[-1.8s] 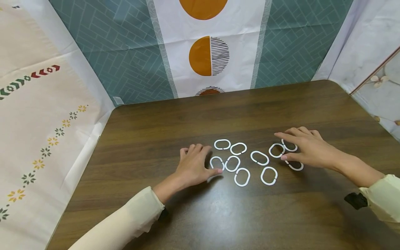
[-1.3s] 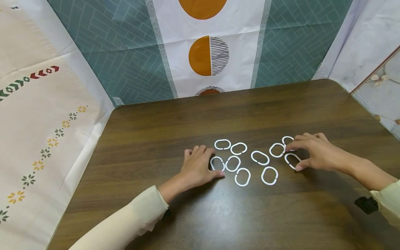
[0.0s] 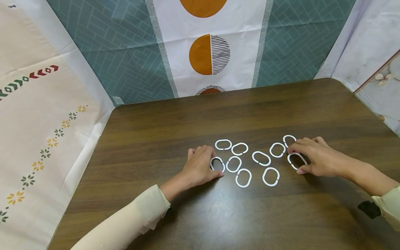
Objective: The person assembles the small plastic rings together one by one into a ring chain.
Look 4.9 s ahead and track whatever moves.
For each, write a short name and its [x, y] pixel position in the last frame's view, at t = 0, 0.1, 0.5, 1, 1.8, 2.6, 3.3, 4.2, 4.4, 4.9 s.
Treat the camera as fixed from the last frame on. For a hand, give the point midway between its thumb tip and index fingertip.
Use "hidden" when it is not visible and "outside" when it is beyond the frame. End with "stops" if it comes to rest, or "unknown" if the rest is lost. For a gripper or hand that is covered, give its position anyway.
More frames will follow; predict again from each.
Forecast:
white plastic C-ring: [217, 165] [217, 165] [217, 166] [218, 162] [220, 157] [227, 157] [229, 155] [231, 160] [223, 150] [220, 153]
white plastic C-ring: [297, 161] [297, 161] [296, 158] [279, 149] [251, 147] [236, 151] [234, 148] [227, 145] [224, 141] [221, 141]
left hand: [217, 167] [217, 167] [217, 167] [219, 163] [221, 158] [228, 158] [230, 157] [223, 151] [218, 147] [214, 147]
right hand: [291, 165] [291, 164] [289, 160] [275, 150] [246, 148] [232, 152] [230, 148] [231, 146] [242, 142] [266, 140]

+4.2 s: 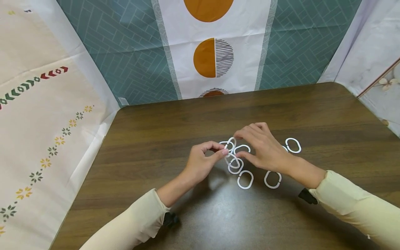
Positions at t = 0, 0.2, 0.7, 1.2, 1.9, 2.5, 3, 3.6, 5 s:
white plastic C-ring: [233, 160] [226, 151] [222, 154] [223, 157] [220, 156] [222, 156] [221, 155] [226, 158] [227, 159]
white plastic C-ring: [230, 145] [226, 142] [223, 142] [222, 143] [222, 144] [222, 144] [223, 144] [226, 145] [228, 146]
white plastic C-ring: [293, 145] [293, 145] [293, 145] [293, 145] [295, 145] [297, 145] [294, 142] [274, 138] [234, 147]
left hand: [225, 151] [220, 148] [216, 148] [215, 149] [215, 150] [215, 150] [216, 150] [219, 149] [222, 150]
right hand: [234, 147] [245, 143] [269, 141] [287, 143] [290, 147] [292, 147] [288, 144] [269, 138] [229, 148]

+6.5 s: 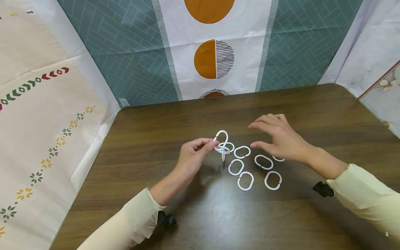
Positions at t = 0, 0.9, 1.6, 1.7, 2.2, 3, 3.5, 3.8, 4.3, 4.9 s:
white plastic C-ring: [223, 156] [226, 160] [223, 161] [223, 162] [226, 165] [227, 166] [228, 169] [228, 170] [224, 173] [225, 170]
white plastic C-ring: [222, 149] [223, 152] [222, 153] [222, 153] [226, 157] [229, 162] [229, 163] [229, 164] [227, 166] [231, 165]
white plastic C-ring: [221, 139] [222, 141] [222, 142] [222, 142] [225, 145] [228, 149] [228, 151] [228, 152] [228, 155] [228, 155]
white plastic C-ring: [279, 156] [281, 152] [281, 153] [280, 150] [259, 136] [227, 141] [224, 144] [224, 146] [228, 145] [227, 146]
left hand: [215, 143] [217, 146] [216, 146] [216, 146] [219, 149] [224, 155] [222, 156] [221, 156] [221, 152] [221, 148]
right hand: [249, 138] [276, 153] [277, 153] [275, 150] [256, 137] [224, 142] [221, 146] stops

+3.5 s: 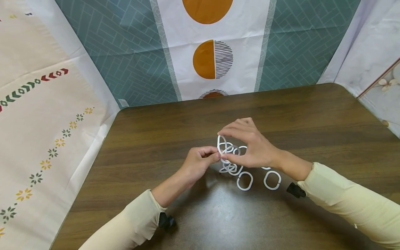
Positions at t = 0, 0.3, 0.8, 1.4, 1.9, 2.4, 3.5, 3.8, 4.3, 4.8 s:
white plastic C-ring: [227, 169] [227, 170] [223, 173] [223, 170] [219, 170] stops
white plastic C-ring: [265, 166] [265, 166] [265, 166] [265, 166] [265, 166] [265, 166] [265, 160] [265, 160] [259, 146] [249, 143]
left hand: [220, 156] [220, 156] [219, 152] [220, 148] [217, 148] stops
right hand: [219, 146] [219, 148] [222, 148] [220, 149] [228, 141] [255, 150] [262, 162] [260, 161] [255, 147] [245, 144]

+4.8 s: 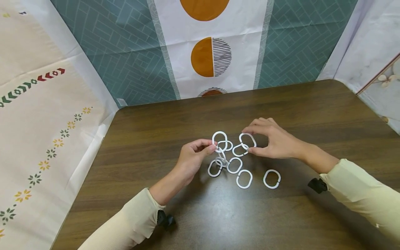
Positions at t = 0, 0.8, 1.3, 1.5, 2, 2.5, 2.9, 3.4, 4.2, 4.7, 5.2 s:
white plastic C-ring: [221, 154] [223, 155] [223, 157] [224, 158] [222, 153] [222, 157] [219, 160] [218, 164] stops
white plastic C-ring: [220, 141] [221, 142] [223, 143] [222, 143] [222, 144] [222, 149] [220, 152] [219, 155] stops
white plastic C-ring: [248, 142] [235, 143] [228, 144] [228, 145] [226, 145] [225, 147] [223, 149] [222, 146] stops
right hand: [243, 143] [231, 143] [226, 145] [225, 145] [223, 146] [221, 152] [220, 151] [241, 144] [259, 160] [264, 176] [267, 179]

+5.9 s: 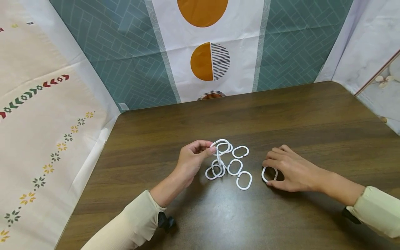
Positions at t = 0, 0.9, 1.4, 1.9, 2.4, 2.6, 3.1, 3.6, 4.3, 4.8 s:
white plastic C-ring: [221, 147] [222, 149] [223, 150] [222, 151] [221, 152] [222, 153] [221, 153] [214, 151] stops
white plastic C-ring: [269, 174] [243, 141] [220, 139] [217, 142] [218, 144] [218, 144] [218, 144] [213, 138] stops
right hand: [263, 176] [238, 143] [216, 141] [212, 145] [213, 147] [213, 146] [212, 147] [221, 136] [239, 149] [239, 152]

